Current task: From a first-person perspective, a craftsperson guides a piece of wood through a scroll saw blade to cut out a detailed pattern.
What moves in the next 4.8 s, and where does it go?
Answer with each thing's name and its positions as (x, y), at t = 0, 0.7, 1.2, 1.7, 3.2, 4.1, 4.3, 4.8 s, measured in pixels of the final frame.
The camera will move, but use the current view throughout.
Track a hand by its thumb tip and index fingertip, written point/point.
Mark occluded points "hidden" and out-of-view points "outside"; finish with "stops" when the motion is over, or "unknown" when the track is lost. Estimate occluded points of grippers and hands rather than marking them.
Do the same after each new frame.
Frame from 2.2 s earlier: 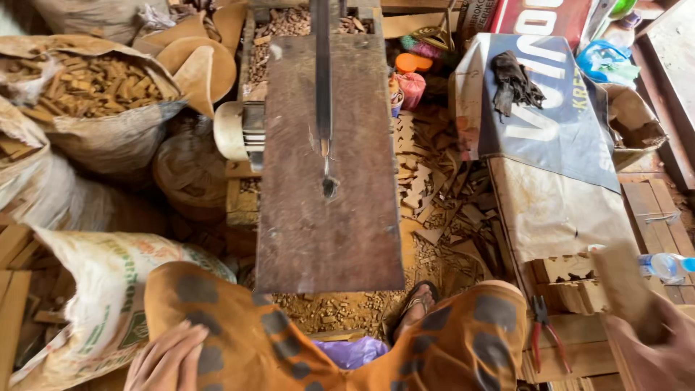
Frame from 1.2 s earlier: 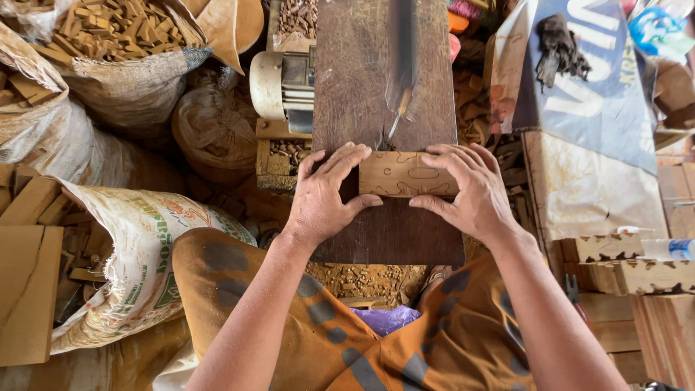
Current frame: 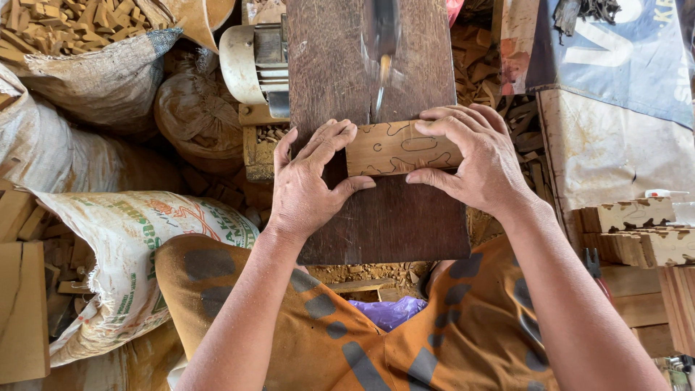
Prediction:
wooden block with drawn pattern: (405, 147) (419, 132) (421, 113) (410, 91) (395, 77) (389, 73) (388, 75) (378, 71)
left hand: (377, 182)/(355, 130) (387, 177)/(357, 136) (376, 161)/(365, 136) (383, 172)/(378, 144) (374, 148)/(354, 158) (368, 80)/(337, 54) (382, 98)/(343, 32) (377, 96)/(333, 31)
right hand: (407, 179)/(417, 126) (369, 177)/(411, 118) (361, 159)/(397, 104) (382, 161)/(383, 89) (385, 152)/(379, 82) (380, 153)/(371, 78) (373, 146)/(378, 94) (364, 137)/(407, 100)

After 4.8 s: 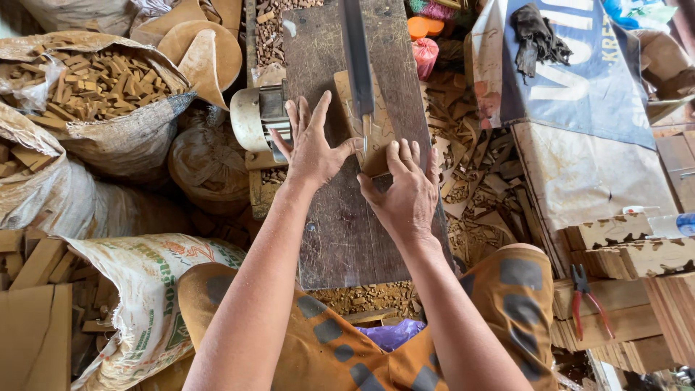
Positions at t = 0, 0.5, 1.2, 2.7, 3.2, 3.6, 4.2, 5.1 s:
wooden block with drawn pattern: (366, 122) (346, 123) (330, 142) (432, 263) (321, 209) (318, 196) (318, 193) (350, 218)
left hand: (367, 141)/(327, 93) (368, 144)/(341, 91) (366, 153)/(345, 123) (291, 144)/(290, 140) (306, 233)/(274, 189) (304, 221)/(273, 175) (307, 217)/(274, 172) (306, 273)/(304, 240)
right hand: (358, 175)/(392, 143) (369, 178)/(378, 129) (367, 177)/(357, 135) (484, 307)/(483, 253) (381, 221)/(381, 189) (380, 209)/(377, 176) (379, 205)/(376, 173) (409, 190)/(376, 158)

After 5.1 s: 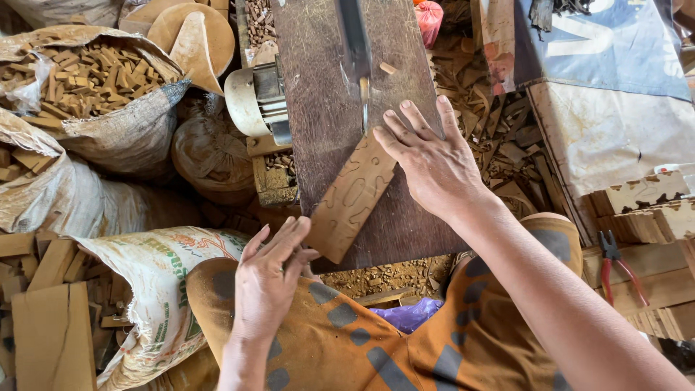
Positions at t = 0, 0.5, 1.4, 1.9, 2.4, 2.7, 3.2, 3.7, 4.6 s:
wooden block with drawn pattern: (354, 195) (389, 194) (396, 182) (398, 179) (398, 175) (402, 169) (415, 156) (407, 130) (394, 110)
left hand: (311, 257)/(306, 222) (391, 259)/(371, 216) (408, 251)/(386, 212) (412, 245)/(389, 205) (418, 239)/(393, 201) (432, 236)/(402, 200) (377, 177)/(370, 167) (354, 141)/(355, 138) (353, 130)/(348, 140)
right hand: (416, 161)/(378, 129) (409, 150)/(373, 117) (417, 142)/(370, 112) (416, 132)/(368, 106) (363, 155)/(367, 109) (358, 187)/(367, 104) (377, 178)/(350, 102) (386, 156)/(367, 101) (388, 135)/(385, 91)

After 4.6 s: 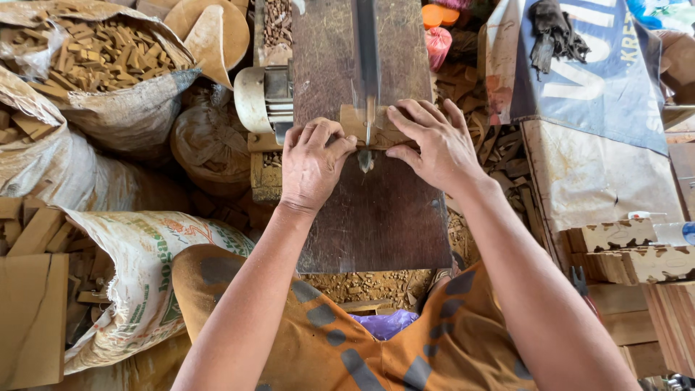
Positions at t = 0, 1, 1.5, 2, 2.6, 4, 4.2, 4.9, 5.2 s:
wooden block with drawn pattern: (395, 128) (397, 173) (398, 198) (401, 175) (399, 166) (388, 114) (382, 111) (367, 112) (350, 112)
left hand: (355, 142)/(349, 150) outside/(176, 372) (349, 238)/(321, 178) (372, 204)/(350, 148) (376, 195)/(351, 143) (354, 132)/(334, 114) (374, 126)/(338, 91) (370, 132)/(322, 83) (371, 136)/(325, 78)

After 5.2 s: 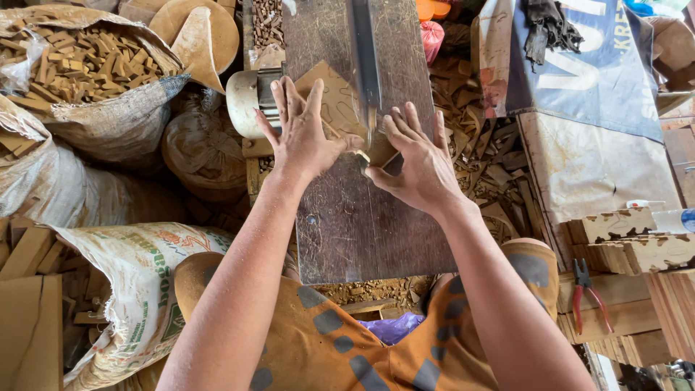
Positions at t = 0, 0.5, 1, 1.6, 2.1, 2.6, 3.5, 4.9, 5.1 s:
wooden block with drawn pattern: (345, 116) (338, 123) (334, 123) (334, 207) (323, 183) (321, 176) (349, 207) (416, 185) (419, 177)
left hand: (368, 140)/(318, 81) (373, 149)/(343, 89) (360, 149)/(341, 103) (345, 235)/(331, 179) (323, 211)/(295, 158) (323, 204)/(296, 151) (323, 257)/(319, 214) (356, 162)/(353, 161) (359, 140)/(351, 143)
right hand: (368, 173)/(385, 116) (366, 170)/(369, 113) (365, 163)/(371, 104) (374, 237)/(384, 193) (375, 206)/(381, 169) (374, 197)/(382, 163) (413, 180)/(377, 141) (373, 197)/(355, 133) (377, 195)/(359, 135)

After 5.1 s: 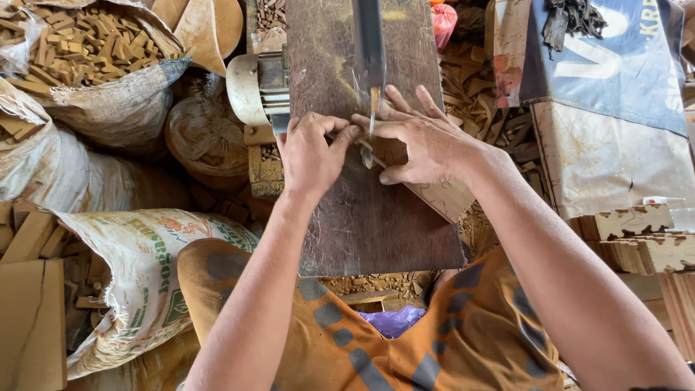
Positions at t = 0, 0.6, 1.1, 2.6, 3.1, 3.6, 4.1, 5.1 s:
wooden block with drawn pattern: (421, 167) (407, 141) (439, 145) (371, 164) (371, 164) (364, 161) (376, 162) (387, 146)
left hand: (360, 127)/(352, 130) (357, 129)/(352, 138) (303, 136)/(301, 140) (359, 191)/(331, 141) (354, 189)/(331, 138) (349, 186)/(332, 129) (350, 213)/(340, 160) (390, 204)/(372, 179)
right hand: (377, 186)/(360, 122) (385, 165)/(395, 118) (417, 168)/(428, 127) (377, 190)/(405, 138) (379, 188)/(403, 137) (374, 187)/(402, 139) (390, 150)/(396, 121) (377, 121)/(368, 109)

